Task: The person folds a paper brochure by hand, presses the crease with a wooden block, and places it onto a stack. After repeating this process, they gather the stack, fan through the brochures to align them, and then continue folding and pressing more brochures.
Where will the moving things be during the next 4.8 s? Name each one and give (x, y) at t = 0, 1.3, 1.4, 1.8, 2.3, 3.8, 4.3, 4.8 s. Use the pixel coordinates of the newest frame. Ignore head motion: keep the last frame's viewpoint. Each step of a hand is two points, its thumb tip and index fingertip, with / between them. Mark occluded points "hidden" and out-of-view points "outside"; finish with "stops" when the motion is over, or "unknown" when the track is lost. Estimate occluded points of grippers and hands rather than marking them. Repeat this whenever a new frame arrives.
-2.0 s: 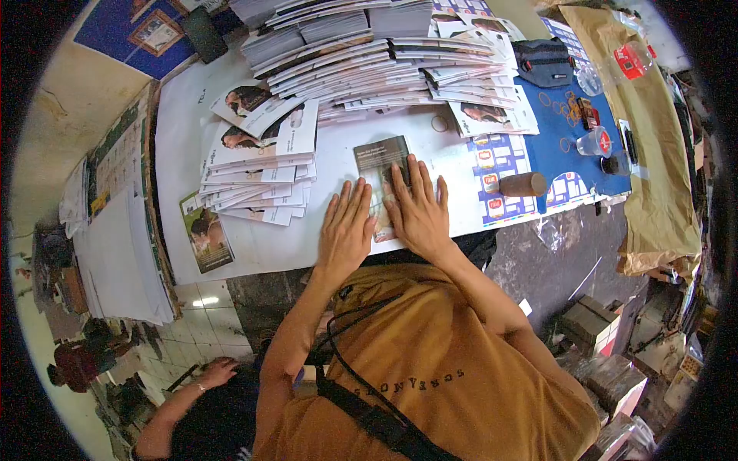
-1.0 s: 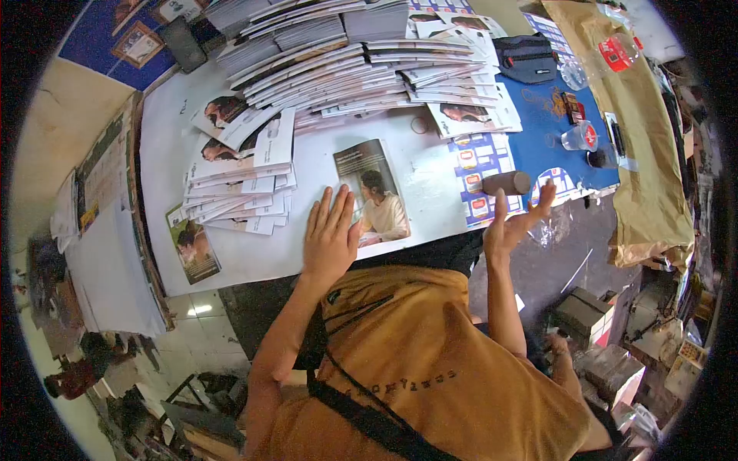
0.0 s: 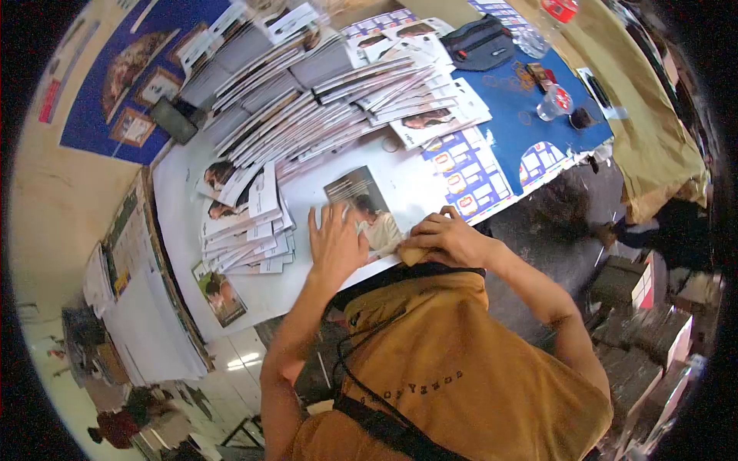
cylindrical wooden block: (417, 251) (487, 179) stops
folded paper brochure: (219, 294) (219, 294) (219, 294) (216, 295) (206, 285) (360, 252) (385, 210) (387, 208)
left hand: (360, 240)/(353, 209) (185, 200)/(172, 180) (181, 243)/(168, 239) (216, 301)/(206, 312) (208, 305)/(192, 292) (351, 240)/(358, 210) (391, 289)/(396, 234) (401, 229)/(390, 198)
right hand: (427, 257)/(407, 238) (464, 176)/(492, 154) (463, 177)/(496, 155) (468, 178)/(499, 154) (405, 236)/(399, 203) (381, 258)/(386, 262) (427, 190)/(413, 172) (434, 189)/(426, 192)

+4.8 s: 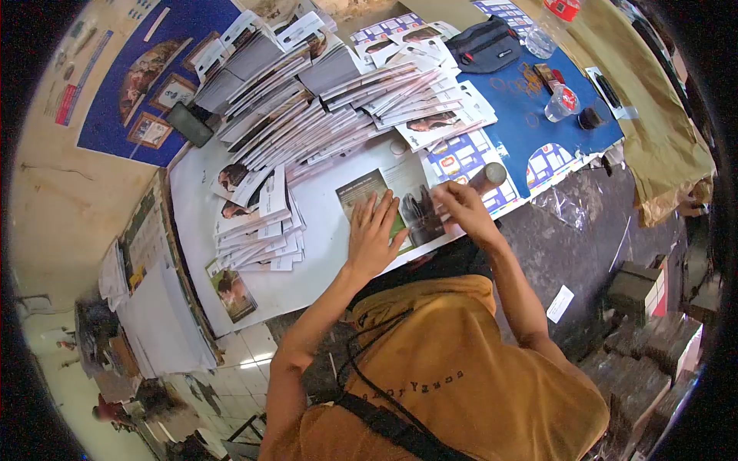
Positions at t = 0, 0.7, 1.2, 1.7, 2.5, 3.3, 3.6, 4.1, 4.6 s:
cylindrical wooden block: (488, 179) (488, 179) (488, 179) (488, 179) (488, 179) (385, 224) (361, 173) (442, 188) (478, 157)
folded paper brochure: (392, 210) (364, 217) (361, 218) (361, 219) (360, 218) (366, 220) (370, 223) (367, 222) hidden
left hand: (407, 230)/(396, 200) (364, 251)/(347, 227) (357, 251)/(345, 225) (358, 250)/(344, 226) (361, 250)/(348, 225) (360, 252)/(349, 225) (361, 251)/(349, 225) (373, 239)/(384, 201) (242, 186)/(243, 154)
right hand: (438, 191)/(431, 194) (373, 241)/(373, 201) (373, 235)/(368, 202) unknown

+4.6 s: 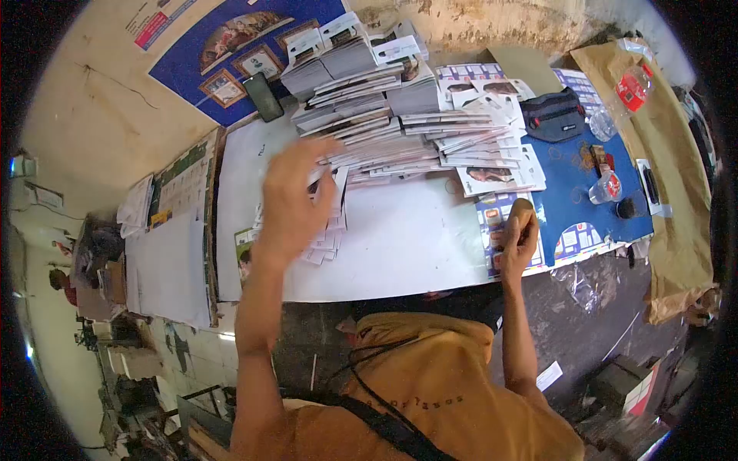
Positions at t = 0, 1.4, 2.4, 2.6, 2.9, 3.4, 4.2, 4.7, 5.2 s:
cylindrical wooden block: (520, 218) (521, 239) stops
folded paper brochure: (247, 254) (236, 268) (415, 262) (413, 265) (411, 258) (430, 258) (421, 239) (406, 240) (402, 239)
left hand: (320, 175)/(333, 148) (224, 285)/(218, 287) (407, 261)/(410, 238) (406, 262)/(406, 239) (389, 261)/(392, 230) (419, 316)/(435, 265) (437, 267)/(438, 234) (392, 259)/(385, 234) (394, 261)/(387, 235)
right hand: (516, 221)/(527, 210) (521, 233)/(569, 234) (415, 293)/(430, 270) (411, 288)/(426, 271) (436, 278)/(436, 265) (469, 246)/(467, 245) (432, 255)/(441, 223) (411, 251)/(418, 222) (406, 254)/(413, 225)

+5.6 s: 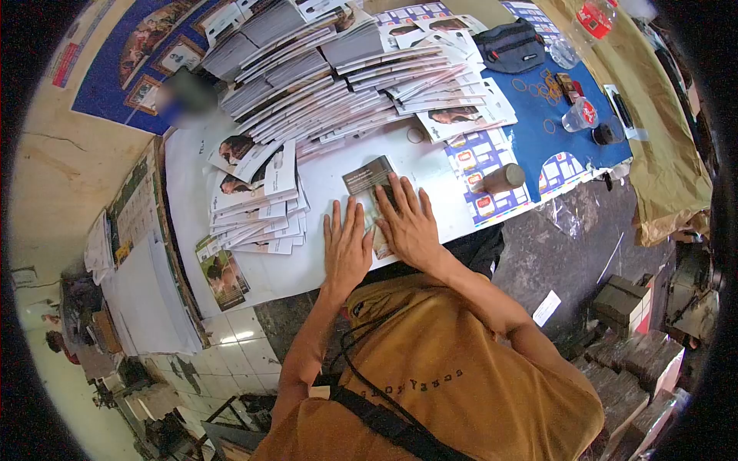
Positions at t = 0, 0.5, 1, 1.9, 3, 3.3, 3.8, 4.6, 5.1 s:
cylindrical wooden block: (504, 179) (504, 179) (464, 174) (442, 226) (499, 162) (499, 162) (497, 164) (498, 163) (496, 170)
left hand: (371, 232)/(357, 204) (372, 233)/(363, 204) (371, 233)/(364, 203) (396, 229)/(410, 189) (481, 146)/(505, 89) unknown
right hand: (381, 220)/(381, 187) (382, 223)/(385, 188) (464, 192)/(472, 166) (454, 237)/(445, 208) (486, 171)/(502, 156) (483, 173)/(497, 154) (484, 174)/(497, 160) (488, 172)/(497, 163) (478, 177)/(515, 150)

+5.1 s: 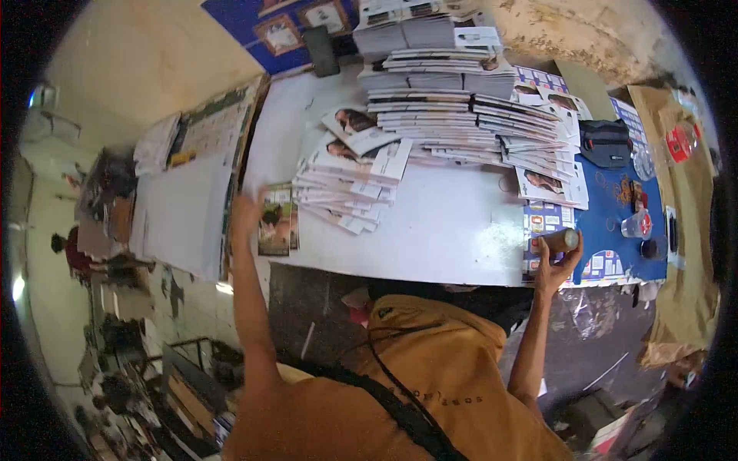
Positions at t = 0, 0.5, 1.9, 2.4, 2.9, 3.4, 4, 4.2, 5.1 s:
folded paper brochure: (274, 220) (316, 235) (458, 256) (449, 234) (465, 248) (471, 236) (448, 234) stops
left hand: (265, 188)/(251, 195) (307, 238)/(295, 232) (474, 266)/(463, 223) (452, 244)/(457, 205) (454, 267)/(477, 203) (474, 272)/(480, 227) (431, 253)/(428, 225) (429, 254)/(428, 227) (432, 258)/(432, 229)
right hand: (542, 242)/(579, 232) (492, 304)/(507, 248) (470, 279)/(467, 279) (472, 266)/(471, 258) (511, 247)/(499, 237) (525, 237)/(515, 230) (454, 255)/(468, 224) (452, 252)/(465, 222) unknown

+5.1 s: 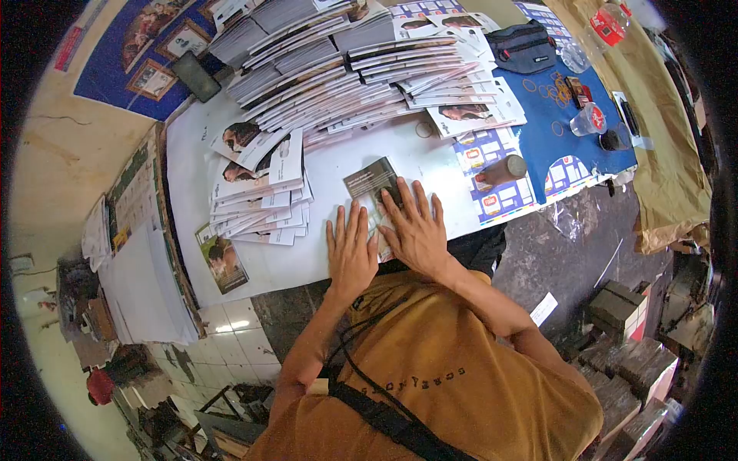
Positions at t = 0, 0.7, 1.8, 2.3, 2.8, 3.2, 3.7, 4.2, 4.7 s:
cylindrical wooden block: (505, 171) (505, 167) (489, 173) (510, 159) (517, 171) (506, 180) stops
folded paper brochure: (376, 206) (386, 210) (386, 219) (274, 129) hidden hidden hidden hidden hidden
folded paper brochure: (221, 259) (221, 259) (221, 259) (221, 259) (221, 259) (220, 256) (218, 257) (409, 200) (394, 224)
left hand: (374, 237)/(361, 208) (375, 238)/(367, 208) (391, 234)/(395, 193) (229, 183)/(242, 153) (244, 123)/(234, 90) (225, 268)/(204, 273) (221, 285)/(204, 274) (425, 233)/(373, 195) (398, 235)/(381, 195)

